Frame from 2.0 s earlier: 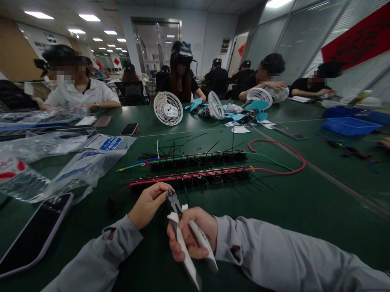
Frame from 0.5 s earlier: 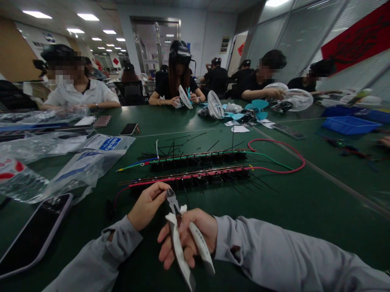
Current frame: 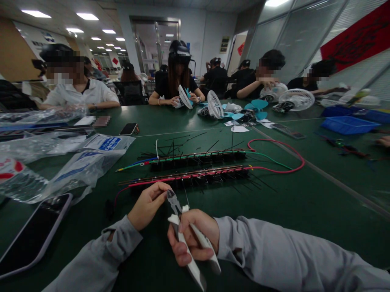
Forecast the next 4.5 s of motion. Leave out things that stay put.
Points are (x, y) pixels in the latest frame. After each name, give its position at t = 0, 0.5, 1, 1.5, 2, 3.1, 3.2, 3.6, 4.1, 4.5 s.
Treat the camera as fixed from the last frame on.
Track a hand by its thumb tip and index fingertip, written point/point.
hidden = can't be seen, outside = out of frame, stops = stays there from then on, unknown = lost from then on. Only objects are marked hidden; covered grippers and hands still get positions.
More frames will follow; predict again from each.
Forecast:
right hand: (183, 229)/(173, 239) (186, 233)/(156, 241) (185, 233)/(155, 239) (183, 231)/(156, 238) (182, 227)/(172, 235) (183, 229)/(155, 239) (183, 228)/(155, 238) (182, 228)/(155, 238) (180, 227)/(168, 238) (181, 228)/(174, 232)

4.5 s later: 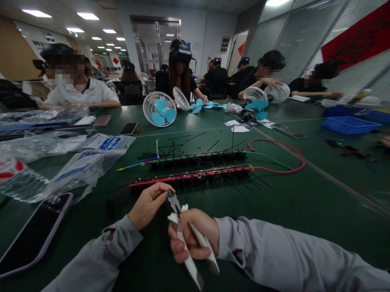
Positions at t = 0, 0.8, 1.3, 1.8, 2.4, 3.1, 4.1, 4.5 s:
right hand: (182, 229)/(175, 233) (183, 227)/(175, 234) (183, 227)/(174, 232) (185, 230)/(157, 239) (183, 229)/(156, 238) (182, 227)/(170, 238) (183, 227)/(163, 236) (183, 226)/(173, 236)

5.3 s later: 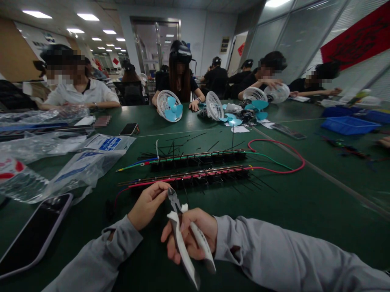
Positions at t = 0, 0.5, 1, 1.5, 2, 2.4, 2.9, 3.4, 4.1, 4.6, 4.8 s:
right hand: (184, 226)/(164, 238) (183, 229)/(156, 238) (182, 227)/(158, 239) (182, 227)/(171, 236) (182, 226)/(165, 238) (181, 225)/(163, 237) (183, 227)/(174, 234) (182, 226)/(160, 237) (183, 227)/(164, 238) (182, 231)/(156, 238) (181, 231)/(156, 238)

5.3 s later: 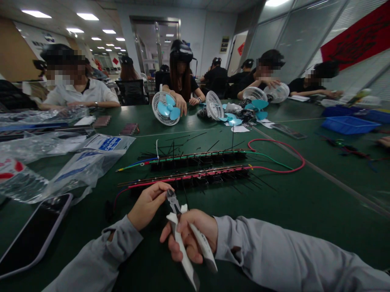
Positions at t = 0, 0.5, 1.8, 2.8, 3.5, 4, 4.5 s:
right hand: (180, 227)/(162, 238) (181, 229)/(170, 237) (183, 223)/(165, 237) (183, 223)/(170, 235) (183, 225)/(170, 237) (183, 222)/(169, 235) (183, 221)/(165, 236)

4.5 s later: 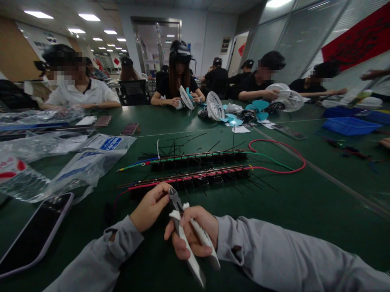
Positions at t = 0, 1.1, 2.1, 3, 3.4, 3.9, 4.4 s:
right hand: (184, 220)/(166, 235) (185, 230)/(156, 240) (184, 228)/(156, 238) (181, 226)/(163, 237) (181, 227)/(161, 237) (182, 225)/(174, 233) (183, 226)/(175, 233)

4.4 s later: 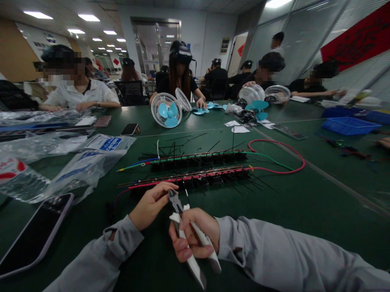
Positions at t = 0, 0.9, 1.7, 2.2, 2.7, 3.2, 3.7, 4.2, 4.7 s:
white-handled diagonal cutting pliers: (187, 230) (182, 231) (180, 230) (180, 230) (179, 230) (180, 230) (180, 230) (182, 229) (186, 230)
right hand: (184, 226)/(176, 233) (184, 229)/(159, 239) (183, 228)/(157, 235) (185, 238)/(155, 232) (186, 238)/(156, 231) (184, 236)/(157, 232) (184, 237)/(156, 232) (183, 231)/(161, 235) (183, 225)/(176, 230)

